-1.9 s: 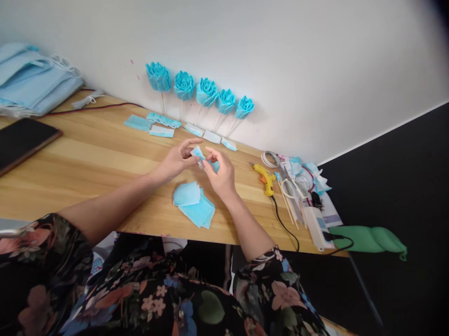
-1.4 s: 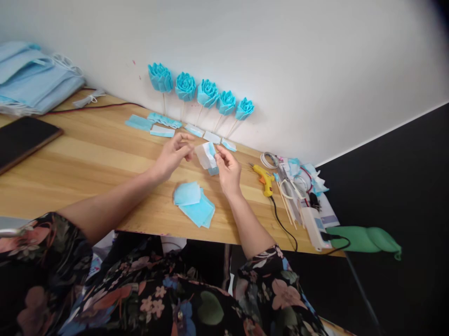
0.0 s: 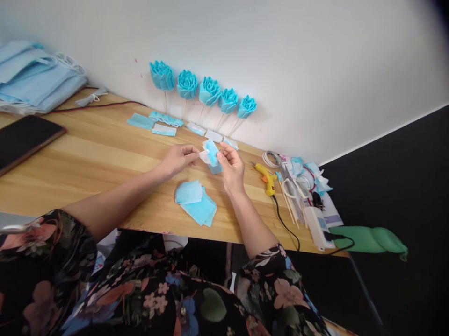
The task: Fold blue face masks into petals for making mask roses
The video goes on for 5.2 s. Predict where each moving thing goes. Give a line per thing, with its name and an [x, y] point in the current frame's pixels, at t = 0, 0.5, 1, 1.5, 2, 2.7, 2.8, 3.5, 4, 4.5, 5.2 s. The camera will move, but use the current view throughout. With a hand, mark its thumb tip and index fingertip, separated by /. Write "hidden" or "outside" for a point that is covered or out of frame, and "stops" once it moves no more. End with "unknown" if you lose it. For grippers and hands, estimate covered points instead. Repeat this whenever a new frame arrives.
left hand: [201, 156]/[198, 159] [204, 145]/[201, 158] [203, 154]/[199, 162] [202, 156]/[200, 164] [198, 140]/[198, 151] [204, 153]/[198, 162] [203, 153]/[197, 161] [211, 161]/[202, 166] [206, 156]/[200, 163] [207, 154]/[200, 161] [198, 149]/[192, 155]
right hand: [218, 152]/[219, 144] [214, 155]/[215, 146] [208, 158]/[207, 149] [210, 157]/[207, 154] [213, 155]/[211, 155] [209, 158]/[206, 159] [211, 156]/[208, 158] [212, 155]/[209, 158] [213, 154]/[210, 158] [210, 157]/[207, 160] [217, 152]/[213, 156]

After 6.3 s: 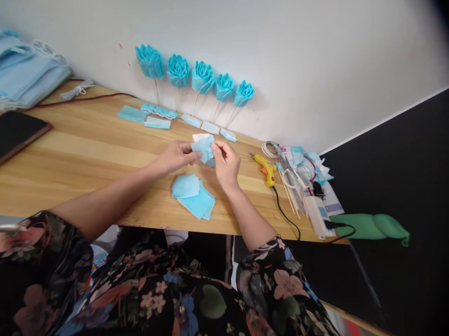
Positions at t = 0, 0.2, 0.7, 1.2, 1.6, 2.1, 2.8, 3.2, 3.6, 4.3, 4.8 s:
right hand: [213, 144]/[209, 146] [216, 141]/[212, 144] [215, 140]/[208, 141] [210, 146]/[206, 142] [209, 144]/[205, 147] [208, 145]/[207, 153] [215, 141]/[208, 152] [209, 144]/[209, 152] [213, 142]/[209, 155] [207, 145]/[206, 157] [209, 144]/[210, 155]

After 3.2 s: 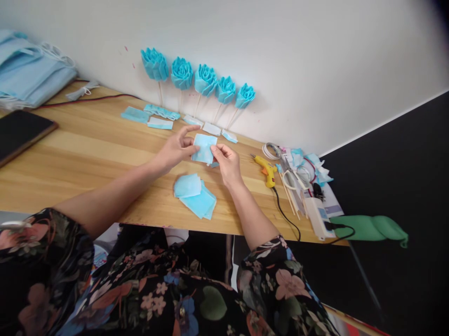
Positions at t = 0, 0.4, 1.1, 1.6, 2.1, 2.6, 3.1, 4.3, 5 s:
square blue and white mask piece: [204, 148] [201, 143] [200, 143] [207, 148] [205, 153] [201, 157] [200, 162] stops
left hand: [202, 146]/[200, 127] [197, 143]/[195, 121] [195, 141]/[193, 120] [190, 135]/[189, 120] [208, 156]/[210, 146] [204, 146]/[203, 150] [207, 150]/[202, 155] [204, 151]/[202, 157] [202, 150]/[200, 156]
right hand: [211, 145]/[211, 152] [215, 143]/[211, 156] [209, 146]/[208, 158] [211, 144]/[212, 156] [211, 144]/[211, 157] [214, 144]/[212, 140] [206, 149]/[204, 147] [205, 151]/[203, 146] [211, 151]/[201, 149]

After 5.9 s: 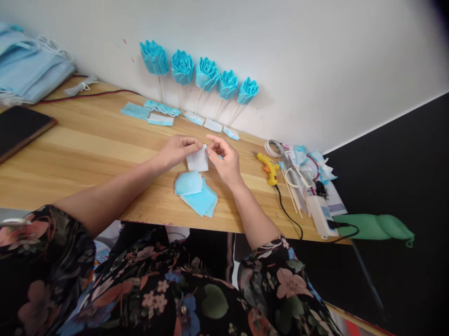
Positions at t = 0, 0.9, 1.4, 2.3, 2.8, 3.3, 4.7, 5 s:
square blue and white mask piece: [198, 160] [199, 160] [197, 159] [196, 159] [199, 161] [200, 153] [205, 147] [205, 145]
left hand: [206, 146]/[201, 154] [206, 147]/[204, 152] [206, 146]/[202, 148] [207, 147]/[199, 151] [206, 146]/[204, 150] [205, 147]/[199, 146] [203, 148]/[203, 130] [202, 147]/[202, 136]
right hand: [207, 149]/[205, 138] [209, 148]/[207, 135] [209, 148]/[207, 135] [205, 149]/[204, 135] [209, 149]/[208, 135] [211, 144]/[214, 131] [214, 142]/[213, 151] [214, 142]/[212, 145]

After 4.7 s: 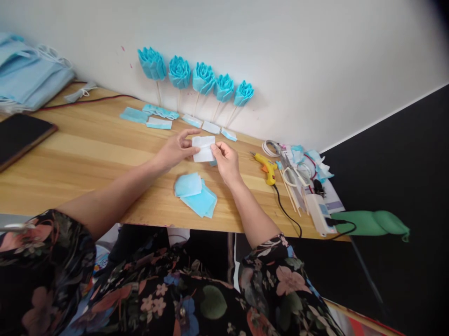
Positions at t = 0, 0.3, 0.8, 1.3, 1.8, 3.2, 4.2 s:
square blue and white mask piece: [203, 149] [204, 147] [204, 144] [202, 145] [200, 147] [186, 135] [182, 127]
left hand: [201, 151]/[200, 133] [200, 149]/[200, 138] [196, 142]/[199, 142] [199, 137]/[200, 126] [192, 140]/[196, 121] [196, 155]/[209, 154] [188, 149]/[197, 151]
right hand: [212, 144]/[211, 153] [212, 144]/[210, 147] [214, 145]/[210, 144] [212, 145]/[209, 146] [205, 144]/[205, 137] [212, 125]/[205, 120] [196, 123]/[194, 127]

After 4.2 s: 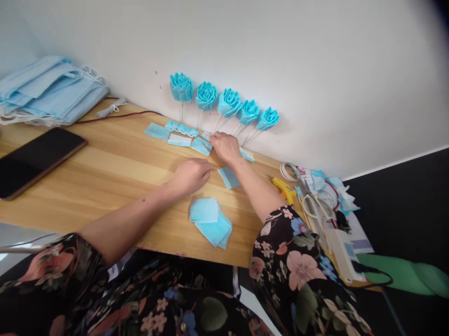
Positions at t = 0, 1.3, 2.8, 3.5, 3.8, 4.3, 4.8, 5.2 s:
square blue and white mask piece: [201, 146] [204, 148] [210, 150] stops
rectangular blue mask piece: [229, 176] [229, 176] [221, 175] [216, 167] [217, 167] [216, 168] [217, 174] [214, 181]
left hand: [206, 170]/[214, 172] [193, 154]/[200, 141] [220, 169]/[219, 158] [213, 161]/[213, 147] [214, 162]/[213, 147] [213, 161]/[212, 146] [209, 152]/[215, 149] [221, 173]/[217, 174]
right hand: [214, 142]/[212, 144] [217, 152]/[208, 143] [236, 167]/[227, 167] [232, 169]/[229, 172] [236, 167]/[230, 170] [228, 172]/[225, 172] [226, 175]/[232, 181] [221, 180]/[224, 183]

